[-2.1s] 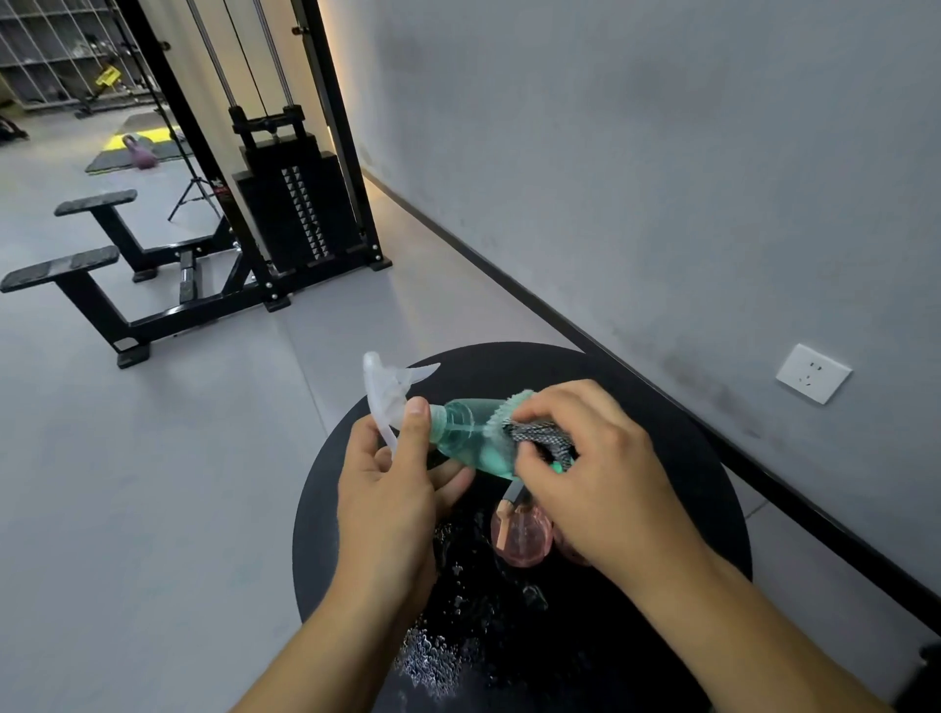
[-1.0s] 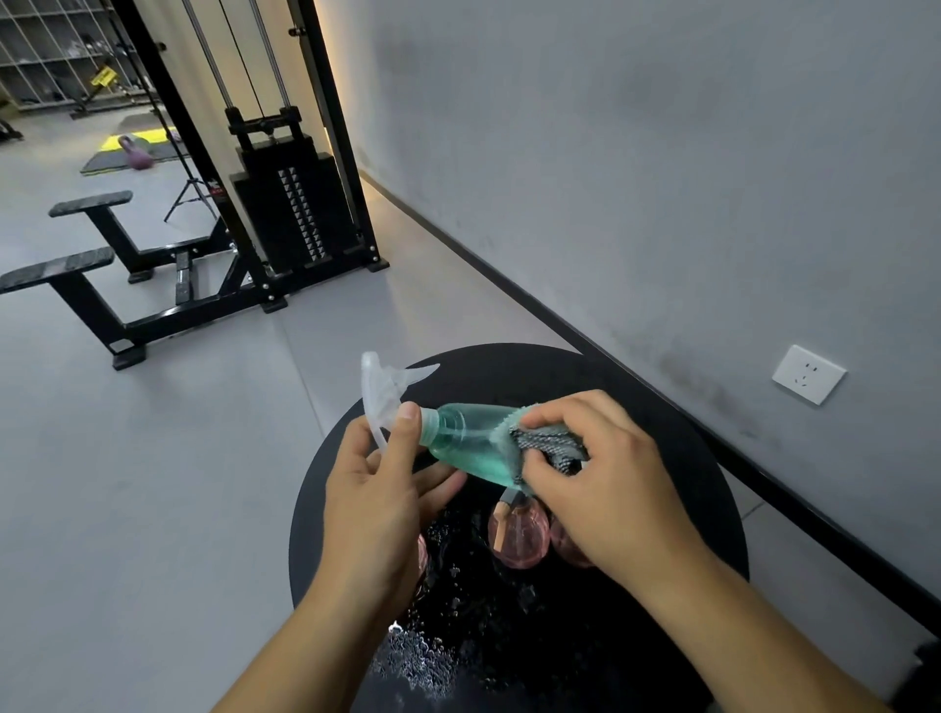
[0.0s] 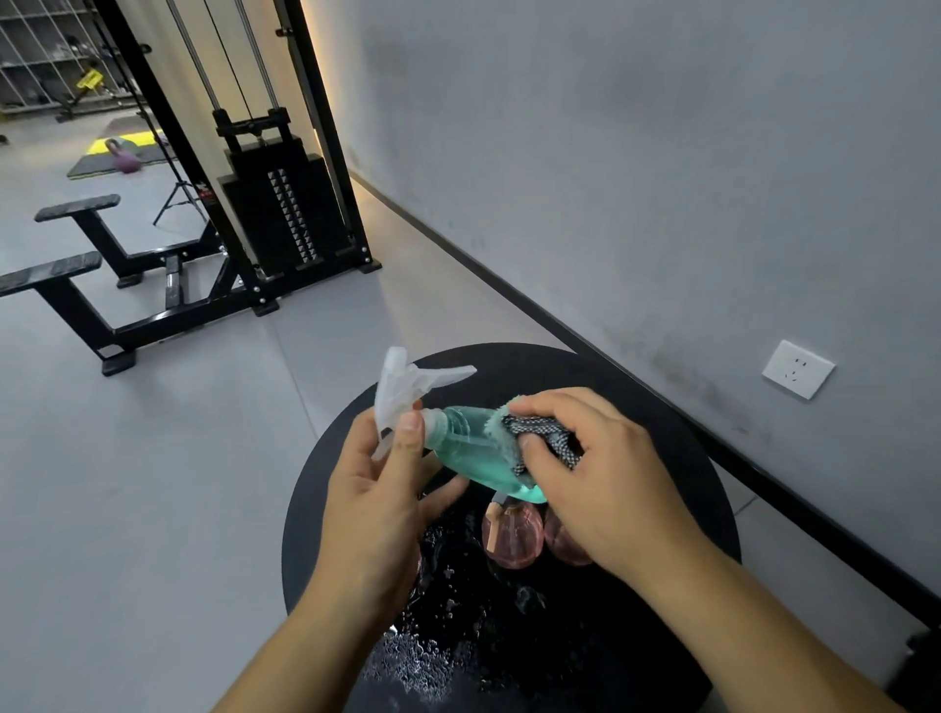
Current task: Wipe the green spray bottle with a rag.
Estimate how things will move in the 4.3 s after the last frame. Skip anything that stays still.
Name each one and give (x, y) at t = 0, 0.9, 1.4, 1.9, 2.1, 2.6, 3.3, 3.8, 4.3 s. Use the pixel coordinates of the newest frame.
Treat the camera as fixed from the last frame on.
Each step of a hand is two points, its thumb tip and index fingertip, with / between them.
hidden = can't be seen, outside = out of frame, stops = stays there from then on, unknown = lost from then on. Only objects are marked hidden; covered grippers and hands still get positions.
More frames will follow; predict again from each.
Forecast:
green spray bottle: (470, 442) (470, 459) (494, 455) (465, 432) (446, 435) (443, 430) (440, 432) (451, 438) (431, 447)
green and gray rag: (529, 437) (516, 443) (550, 423) (535, 421) (482, 426) (513, 429) (515, 435) (542, 419) (514, 436)
left hand: (412, 418)/(424, 405) (444, 427)/(458, 407) (450, 429)/(464, 413) (396, 407)/(409, 397) (391, 406)/(406, 403) (374, 400)/(393, 410) (373, 400)/(390, 408) (365, 394)/(387, 398) (388, 397)/(391, 400)
right hand: (534, 435)/(511, 412) (513, 440)/(498, 416) (538, 415)/(542, 403) (543, 423)/(528, 389) (502, 451)/(488, 399) (527, 444)/(503, 403) (528, 449)/(502, 410) (541, 421)/(531, 390) (519, 446)/(506, 413)

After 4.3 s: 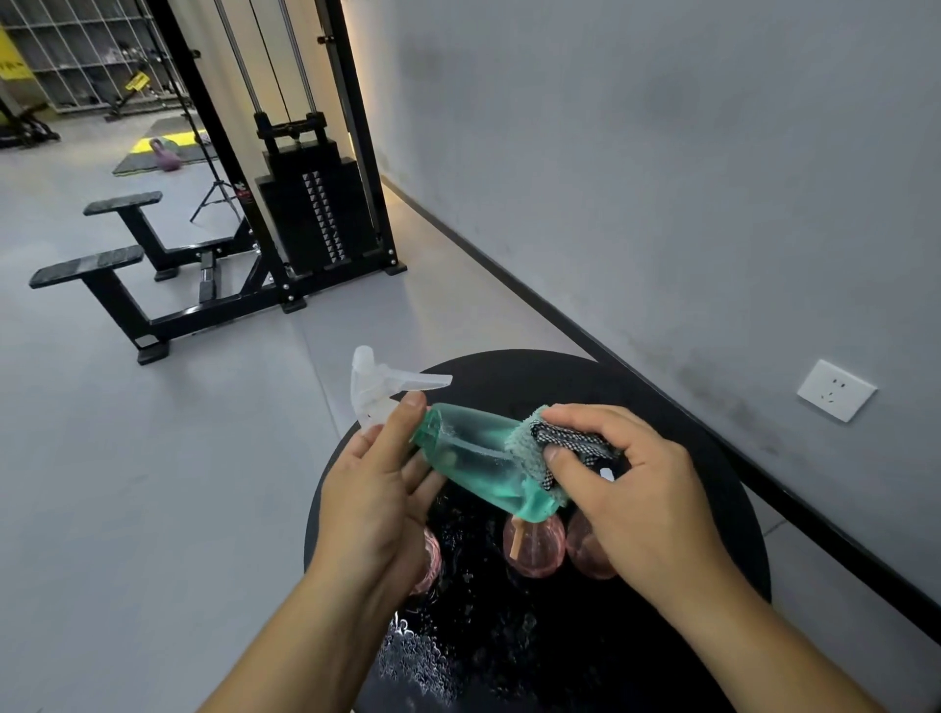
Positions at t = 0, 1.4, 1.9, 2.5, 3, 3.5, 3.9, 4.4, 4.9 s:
green spray bottle: (465, 450) (490, 459) (508, 446) (486, 438) (483, 437) (490, 438) (496, 443) (488, 432) (506, 434)
green and gray rag: (550, 444) (530, 456) (557, 442) (540, 439) (539, 444) (564, 436) (542, 441) (528, 445) (584, 423)
left hand: (426, 398)/(426, 402) (473, 428)/(480, 425) (481, 429)/(485, 421) (437, 416)/(453, 414) (437, 414)/(445, 412) (443, 422)/(444, 410) (453, 427)/(458, 416) (456, 417)/(469, 417) (448, 419)/(454, 403)
right hand: (554, 454)/(544, 420) (521, 473)/(513, 438) (560, 447)/(539, 420) (552, 458)/(537, 420) (557, 464)/(530, 429) (580, 447)/(547, 407) (558, 454)/(537, 410) (550, 459)/(524, 419) (589, 433)/(564, 400)

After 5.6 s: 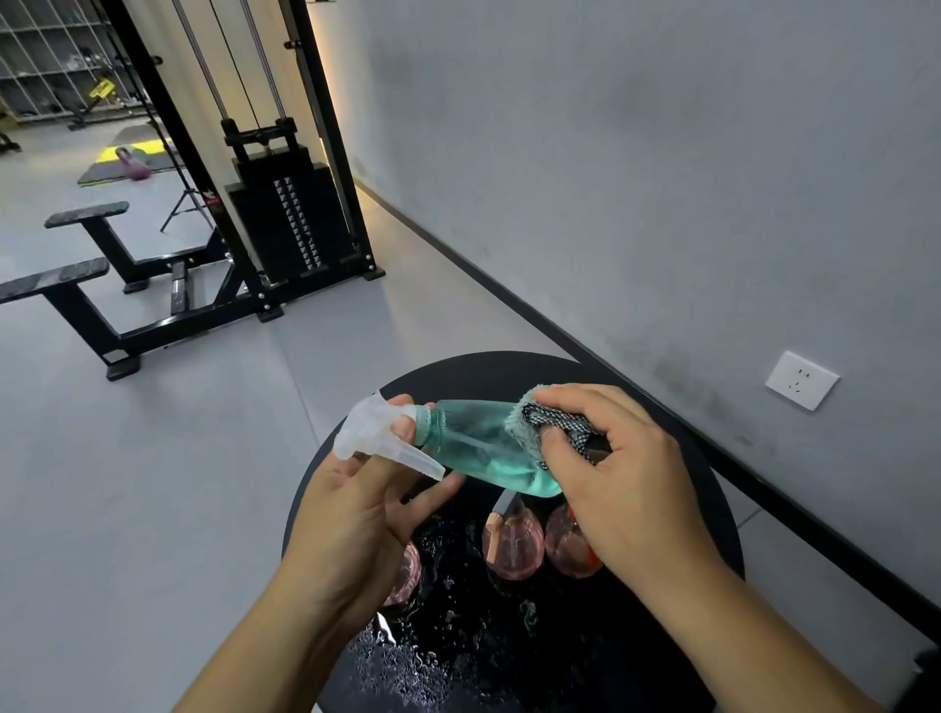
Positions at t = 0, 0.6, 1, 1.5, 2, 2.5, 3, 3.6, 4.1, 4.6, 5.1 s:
green spray bottle: (470, 438) (453, 431) (456, 429) (465, 446) (463, 440) (446, 430) (441, 422) (441, 428) (439, 425) (438, 434) (412, 459)
green and gray rag: (550, 425) (526, 436) (525, 441) (505, 442) (492, 442) (482, 442) (504, 443) (502, 447) (531, 438) (513, 449) (473, 486)
left hand: (409, 433)/(418, 410) (377, 408)/(399, 388) (376, 402)/(408, 395) (405, 417)/(435, 416) (408, 414)/(437, 405) (379, 403)/(412, 400) (351, 396)/(386, 392) (350, 401)/(386, 398) (344, 397)/(379, 389) (346, 401)/(387, 393) (385, 418)/(363, 424)
right hand: (555, 432)/(534, 400) (538, 449)/(517, 415) (538, 452)/(514, 419) (526, 456)/(496, 419) (521, 452)/(490, 412) (507, 455)/(491, 412) (520, 458)/(503, 418) (521, 463)/(502, 421) (541, 449)/(519, 409) (523, 462)/(501, 421) (488, 498)/(464, 460)

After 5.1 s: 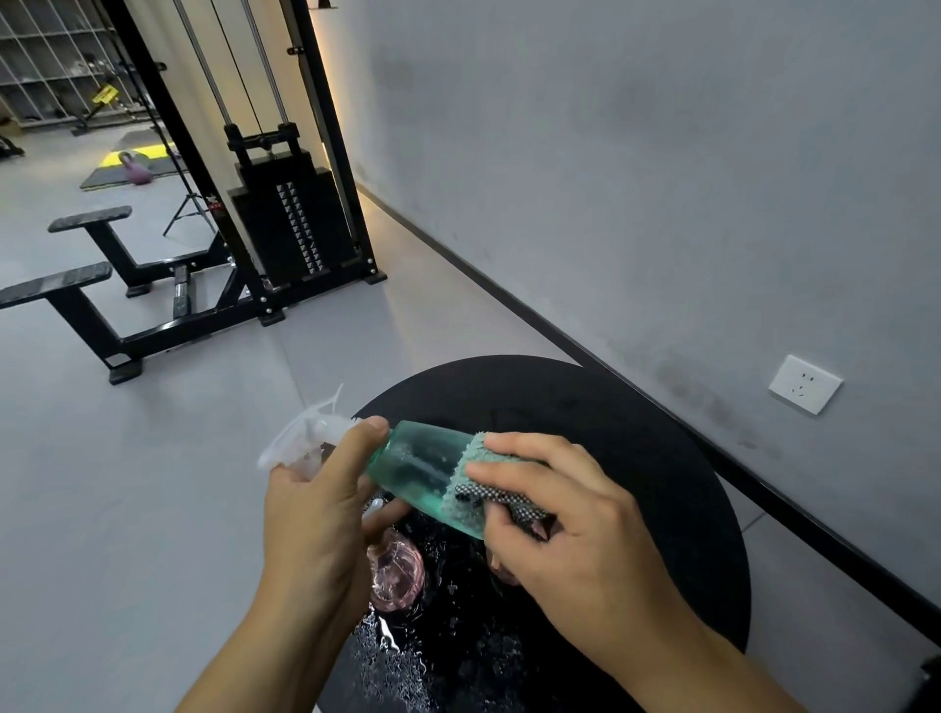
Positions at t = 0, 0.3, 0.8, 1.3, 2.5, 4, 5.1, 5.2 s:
green spray bottle: (418, 465) (427, 453) (438, 441) (447, 457) (458, 462) (452, 458) (439, 452) (439, 451)
green and gray rag: (479, 492) (493, 478) (495, 483) (474, 469) (488, 465) (502, 458) stops
left hand: (390, 423)/(368, 429) (393, 411)/(361, 420) (377, 400)/(388, 411) (429, 437)/(416, 432) (433, 427)/(412, 406) (398, 425)/(383, 403) (377, 417)/(391, 428) (376, 420)/(392, 427)
right hand: (494, 505)/(471, 466) (505, 491)/(481, 454) (515, 497)/(495, 464) (500, 483)/(483, 442) (509, 478)/(492, 433) (524, 473)/(502, 430) stops

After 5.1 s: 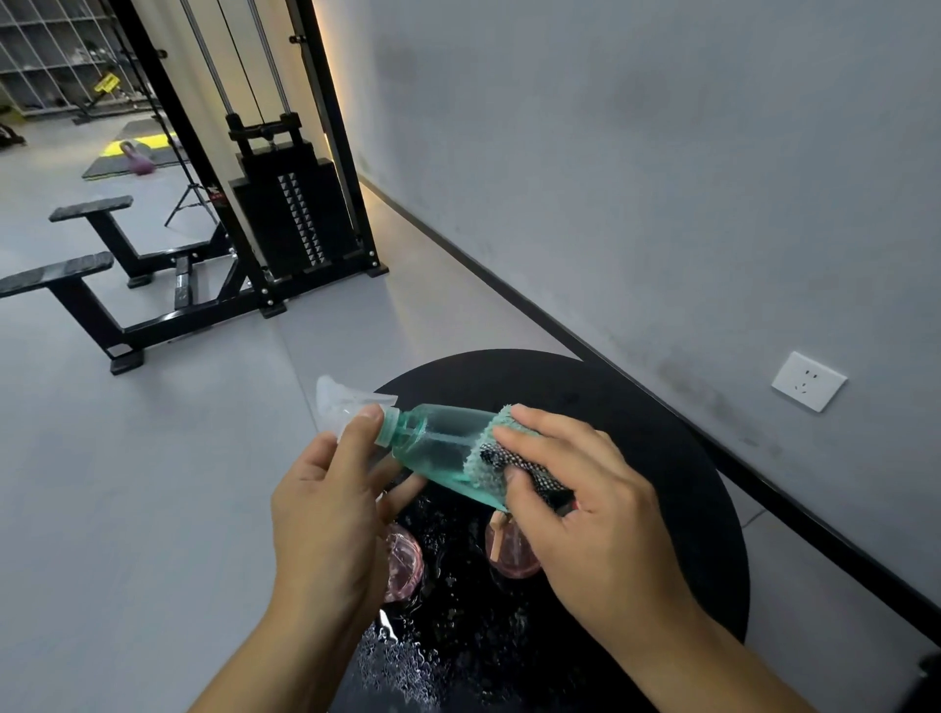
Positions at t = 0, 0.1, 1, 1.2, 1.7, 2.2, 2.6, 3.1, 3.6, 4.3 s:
green spray bottle: (438, 444) (438, 443) (462, 445) (473, 443) (474, 447) (461, 439) (460, 436) (464, 432) (476, 434) (460, 430)
green and gray rag: (501, 456) (505, 455) (491, 450) (511, 443) (505, 437) (492, 442) (510, 437) (556, 428) (537, 426) (547, 424)
left hand: (376, 409)/(391, 420) (375, 411)/(392, 418) (426, 426)/(447, 432) (422, 424)/(440, 421) (435, 427)/(452, 415) (413, 423)/(433, 414) (391, 414)/(417, 413) (387, 411)/(412, 402) (415, 412)/(424, 391) (372, 404)/(400, 392)
right hand: (520, 472)/(504, 428) (522, 470)/(507, 425) (512, 468)/(493, 425) (530, 455)/(510, 412) (523, 453)/(506, 409) (515, 460)/(499, 415) (532, 450)/(510, 408) (569, 431)/(547, 394) (550, 433)/(526, 390) (558, 429)/(535, 393)

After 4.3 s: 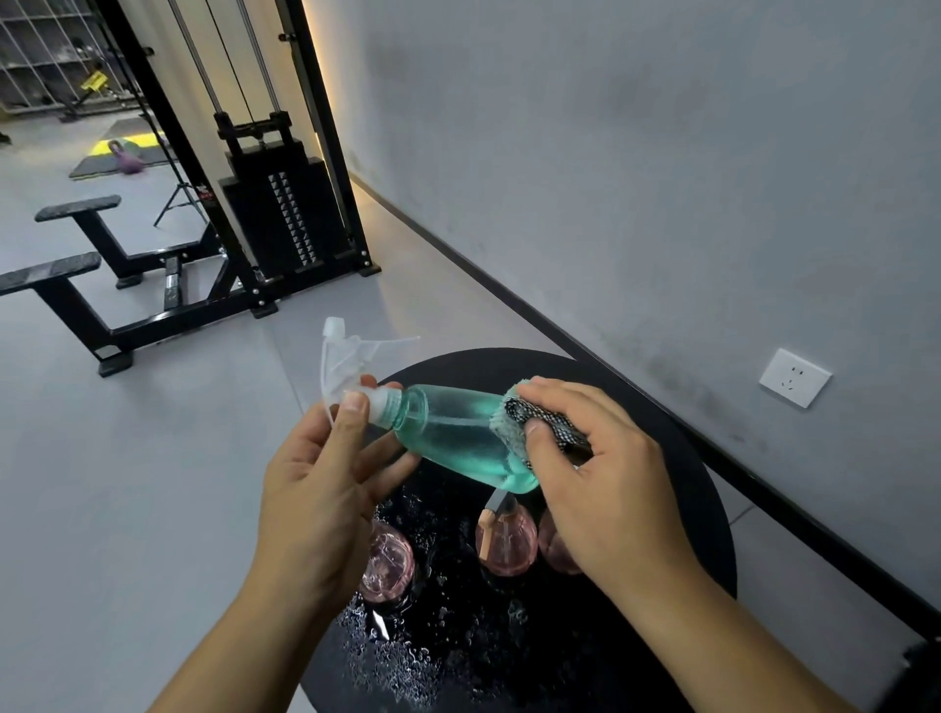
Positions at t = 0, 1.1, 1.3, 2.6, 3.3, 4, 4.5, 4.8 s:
green spray bottle: (445, 428) (419, 444) (442, 450) (504, 507) (493, 498) (490, 491) (490, 486) (499, 478)
green and gray rag: (532, 422) (558, 415) (561, 410) (540, 398) (561, 397) (577, 400) (576, 409) (585, 404)
left hand: (357, 403)/(385, 391) (430, 433)/(434, 421) (473, 494)/(456, 443) (520, 568)/(520, 465) (524, 562)/(515, 459) (512, 559)/(506, 457) (512, 557)/(504, 456) (515, 543)/(508, 446)
right hand: (543, 426)/(520, 390) (566, 408)/(557, 377) (568, 403)/(561, 374) (568, 415)/(552, 381) (576, 416)/(555, 382) (582, 419)/(566, 385) (578, 429)/(563, 402) (583, 422)/(570, 396)

